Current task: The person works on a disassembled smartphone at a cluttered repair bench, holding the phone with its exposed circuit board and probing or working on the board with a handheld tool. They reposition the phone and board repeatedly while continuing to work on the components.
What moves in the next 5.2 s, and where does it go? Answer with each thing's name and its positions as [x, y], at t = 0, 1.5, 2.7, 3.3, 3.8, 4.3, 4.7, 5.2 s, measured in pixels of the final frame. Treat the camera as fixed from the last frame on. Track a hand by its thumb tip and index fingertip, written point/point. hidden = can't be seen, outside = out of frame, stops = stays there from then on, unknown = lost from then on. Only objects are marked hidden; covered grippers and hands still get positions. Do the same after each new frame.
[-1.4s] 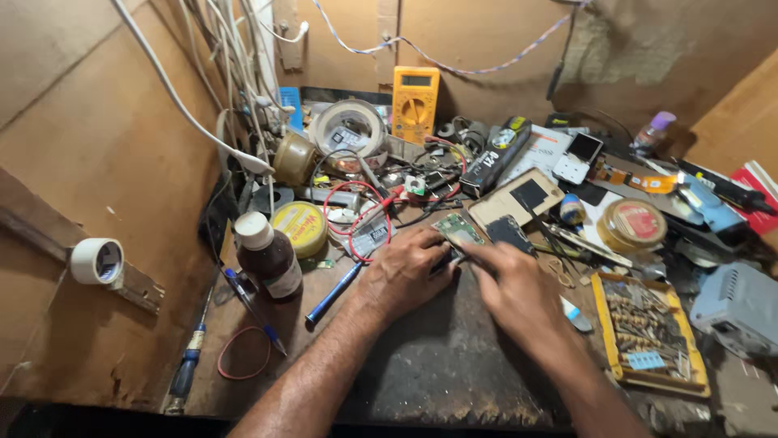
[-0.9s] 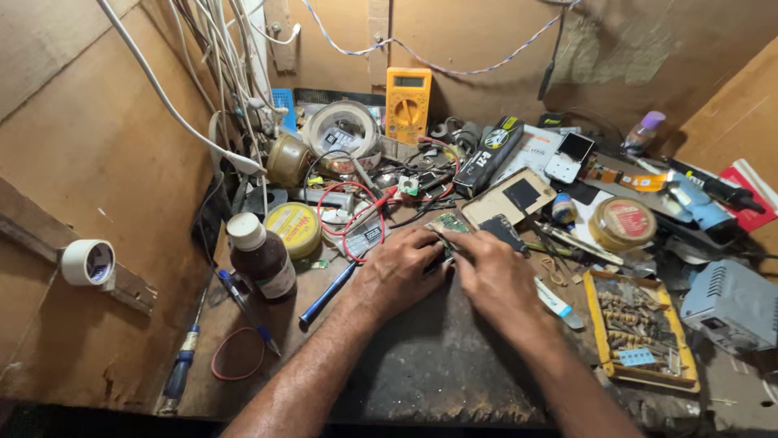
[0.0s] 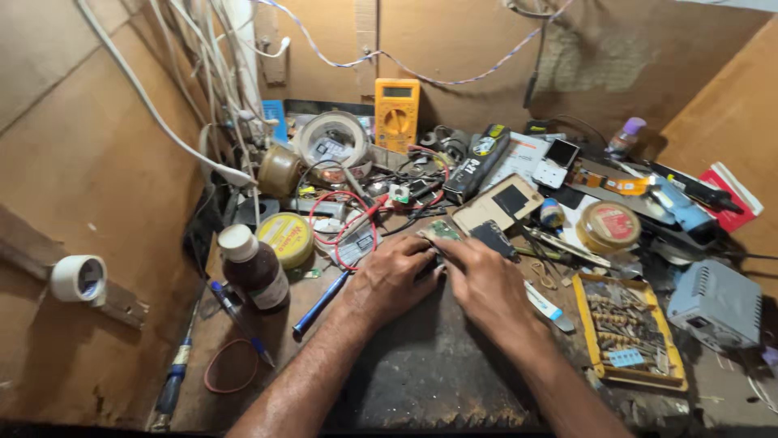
white and green toothbrush: [457, 264] [479, 269] [455, 263] [457, 266] [472, 283] [462, 267] [548, 287] [557, 271]
left hand: [435, 276]/[434, 252] [437, 277]/[439, 254] [437, 277]/[435, 260] [440, 277]/[436, 258] [437, 274]/[435, 253] [441, 280]/[443, 260] [442, 274]/[440, 247] [440, 265]/[404, 218]
right hand: [452, 265]/[441, 241] [468, 267]/[464, 240] [453, 266]/[444, 244] [455, 271]/[448, 249] [467, 286]/[454, 259] [456, 266]/[447, 245] [529, 284]/[528, 255] [547, 264]/[559, 244]

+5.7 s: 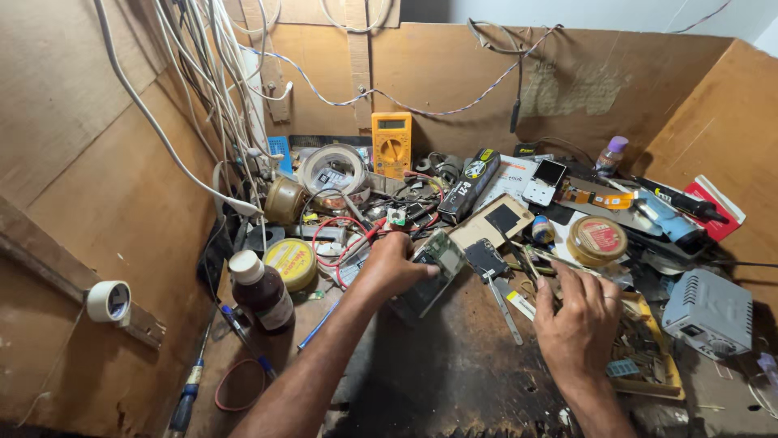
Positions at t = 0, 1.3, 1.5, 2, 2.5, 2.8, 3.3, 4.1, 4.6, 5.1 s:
left hand: [436, 273]/[412, 260] [423, 264]/[426, 246] [423, 265]/[425, 251] [419, 265]/[424, 246] [422, 263]/[423, 249] [423, 261]/[424, 249] [422, 264]/[425, 251] [419, 261]/[417, 247] [419, 262]/[417, 245] [417, 258]/[416, 239]
right hand: [541, 284]/[557, 265] [427, 273]/[423, 248] [425, 277]/[421, 248] [435, 271]/[429, 247] [436, 275]/[431, 250] [430, 276]/[426, 248] [430, 282]/[421, 252] [441, 273]/[435, 250] [440, 276]/[431, 249] [453, 260]/[451, 234]

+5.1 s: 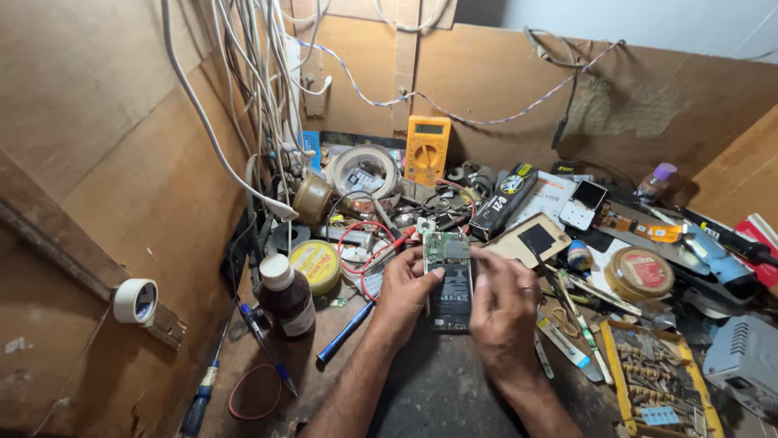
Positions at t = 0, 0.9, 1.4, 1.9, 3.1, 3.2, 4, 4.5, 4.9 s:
right hand: [481, 277]/[482, 250] [462, 260]/[474, 240] [459, 264]/[475, 239] [460, 265]/[475, 240] [460, 266]/[476, 242] [460, 265]/[477, 241] [464, 261]/[477, 243] [455, 261]/[475, 241] [455, 260]/[477, 242]

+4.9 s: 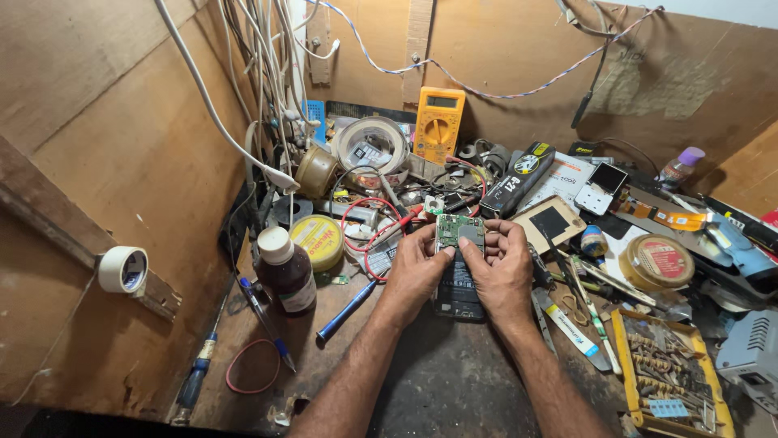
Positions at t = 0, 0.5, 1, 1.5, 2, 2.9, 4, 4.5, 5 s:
right hand: [463, 241]/[487, 223] [469, 236]/[489, 218] [482, 235]/[497, 223] [474, 238]/[491, 225] [464, 241]/[492, 220] [467, 242]/[494, 219] [490, 236]/[497, 220] stops

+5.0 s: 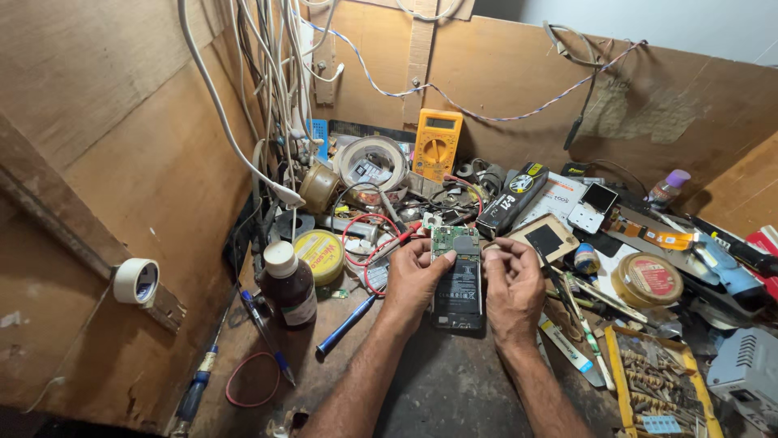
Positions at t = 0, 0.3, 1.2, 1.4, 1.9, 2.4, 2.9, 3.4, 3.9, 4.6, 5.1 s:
long black tweezers: [557, 282] [558, 280] [561, 274] [558, 272] [602, 238] [532, 271] [528, 276] [526, 282] stops
right hand: [491, 252]/[497, 243] [564, 251]/[563, 245] [559, 282]/[567, 274] [553, 283]/[565, 278] [611, 233]/[600, 238] [512, 266]/[513, 257] [500, 272]/[501, 258] [496, 268]/[495, 263] [493, 269]/[492, 266] stops

